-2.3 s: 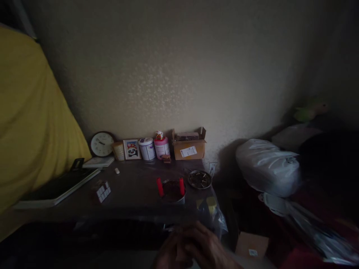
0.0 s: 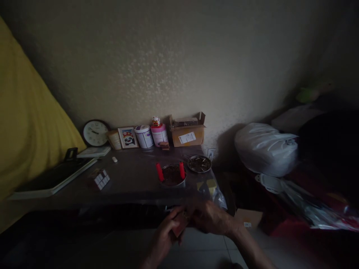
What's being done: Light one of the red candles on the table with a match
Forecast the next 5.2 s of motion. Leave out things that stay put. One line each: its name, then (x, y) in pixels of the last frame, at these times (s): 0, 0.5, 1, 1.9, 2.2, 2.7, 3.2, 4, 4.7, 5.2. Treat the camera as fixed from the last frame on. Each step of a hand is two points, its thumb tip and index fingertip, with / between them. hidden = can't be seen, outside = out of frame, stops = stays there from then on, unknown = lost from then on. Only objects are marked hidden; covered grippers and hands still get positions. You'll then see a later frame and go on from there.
small brown matchbox: (180, 223) (176, 218) (176, 218) (175, 211) (174, 208) (174, 203) (175, 201) (171, 199) (160, 202) (161, 202)
wooden matchstick: hidden hidden hidden hidden hidden hidden hidden (198, 178) (206, 173) (203, 174)
left hand: (179, 219)/(186, 207) (174, 209)/(180, 207) (177, 209)/(179, 214) (174, 208)/(177, 200) (173, 209)/(177, 199) (172, 205)/(175, 197) (173, 201)/(177, 196) (167, 202)/(170, 199) (155, 206)/(159, 202) (154, 205)/(158, 201)
right hand: (195, 216)/(190, 216) (193, 209)/(187, 212) (186, 217)/(179, 220) (188, 204)/(186, 208) (185, 204)/(182, 206) (187, 201)/(182, 202) (191, 197)/(185, 196) (205, 181)/(202, 181) (213, 174)/(209, 176) (209, 174)/(206, 176)

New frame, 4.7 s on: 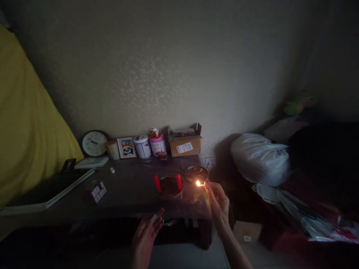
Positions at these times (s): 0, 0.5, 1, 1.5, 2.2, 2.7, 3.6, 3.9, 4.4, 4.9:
wooden matchstick: (201, 185) (199, 185) (194, 184) (188, 175) (181, 173) (181, 173) (181, 174) (182, 174) (202, 171) (210, 178)
right hand: (208, 186)/(205, 188) (204, 186)/(202, 187) (200, 183)/(198, 184) (194, 176)/(194, 176) (187, 172)/(187, 175) (186, 172)/(186, 175) (185, 173)/(186, 177) (187, 174)/(188, 176) (213, 169)/(211, 172) (212, 177)/(213, 178)

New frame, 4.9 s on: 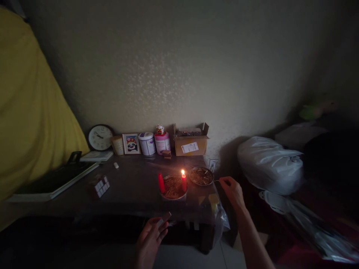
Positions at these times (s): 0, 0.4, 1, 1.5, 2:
small brown matchbox: (164, 219) (163, 219) (164, 220) (175, 231) (176, 235)
left hand: (157, 222)/(159, 220) (158, 223)/(159, 219) (157, 222)/(160, 221) (175, 232)/(175, 228) (178, 235)/(178, 231)
right hand: (219, 181)/(220, 182) (212, 180)/(213, 181) (214, 178)/(212, 177) (182, 236)/(179, 233) (181, 250)/(180, 240)

